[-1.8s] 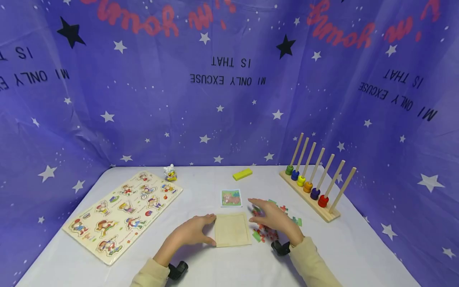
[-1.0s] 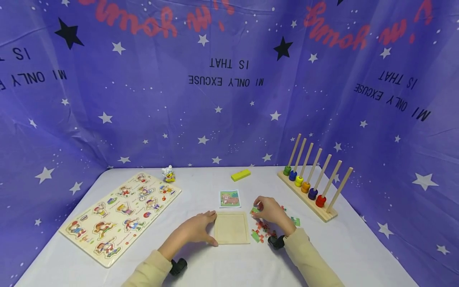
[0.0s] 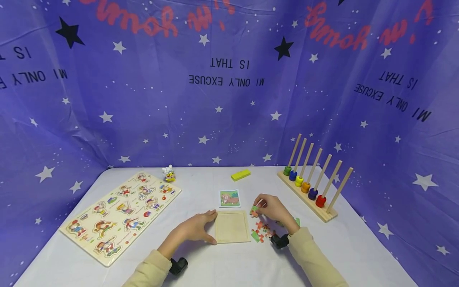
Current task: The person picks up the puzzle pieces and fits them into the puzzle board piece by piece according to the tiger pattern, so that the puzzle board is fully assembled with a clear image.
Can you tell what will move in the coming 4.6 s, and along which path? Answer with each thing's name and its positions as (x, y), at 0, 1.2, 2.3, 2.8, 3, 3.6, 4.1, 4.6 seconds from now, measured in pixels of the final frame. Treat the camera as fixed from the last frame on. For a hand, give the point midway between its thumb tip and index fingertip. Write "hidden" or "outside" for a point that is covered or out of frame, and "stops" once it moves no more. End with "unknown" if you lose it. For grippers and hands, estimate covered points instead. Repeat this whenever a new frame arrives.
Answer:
green and orange corner puzzle piece: (255, 211) (228, 219) (222, 218) stops
right hand: (255, 209) (227, 215) (222, 218) (222, 219) (222, 219) (224, 219) (237, 213) (256, 202)

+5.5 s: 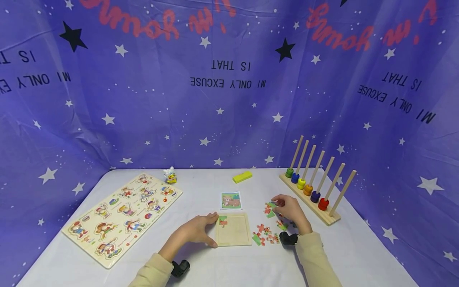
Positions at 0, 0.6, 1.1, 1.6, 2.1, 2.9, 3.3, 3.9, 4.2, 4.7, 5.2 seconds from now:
green and orange edge puzzle piece: (271, 205) (271, 205) (271, 205) (272, 205) (269, 200) (248, 207) (238, 215) (232, 219) stops
right hand: (272, 207) (273, 207) (273, 207) (271, 207) (269, 200) (248, 207) (239, 213) (232, 219) (231, 218) stops

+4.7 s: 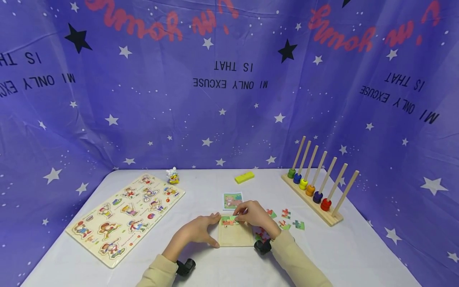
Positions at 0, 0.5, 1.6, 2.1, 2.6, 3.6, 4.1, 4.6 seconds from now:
right hand: (234, 218) (231, 221) (231, 223) (237, 220) (253, 219) (296, 225) (303, 228) (304, 227)

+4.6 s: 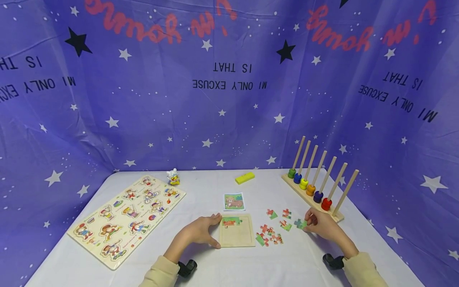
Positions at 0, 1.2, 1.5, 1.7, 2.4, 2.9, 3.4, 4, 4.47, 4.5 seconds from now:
green and teal corner puzzle piece: (301, 224) (288, 218) (277, 217) (271, 219) (254, 223) (247, 222) stops
right hand: (304, 227) (290, 216) (279, 216) (271, 216) (252, 217) (244, 217) (241, 217) stops

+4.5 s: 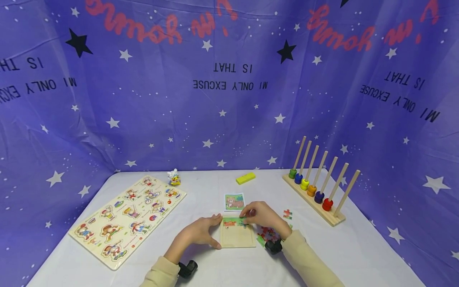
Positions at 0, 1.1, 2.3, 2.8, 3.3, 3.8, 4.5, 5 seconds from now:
right hand: (241, 221) (242, 224) (247, 222) (258, 222) (269, 219) stops

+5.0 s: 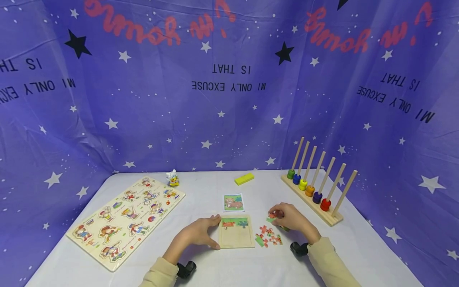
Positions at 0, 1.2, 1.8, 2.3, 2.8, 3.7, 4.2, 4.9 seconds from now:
tiger face puzzle piece: (276, 239) (276, 239) (276, 239) (275, 237) (264, 234) (247, 233) (238, 234) (231, 230)
right hand: (270, 219) (272, 236) (275, 240) (273, 240) (261, 233) (243, 232) (233, 234) (227, 231)

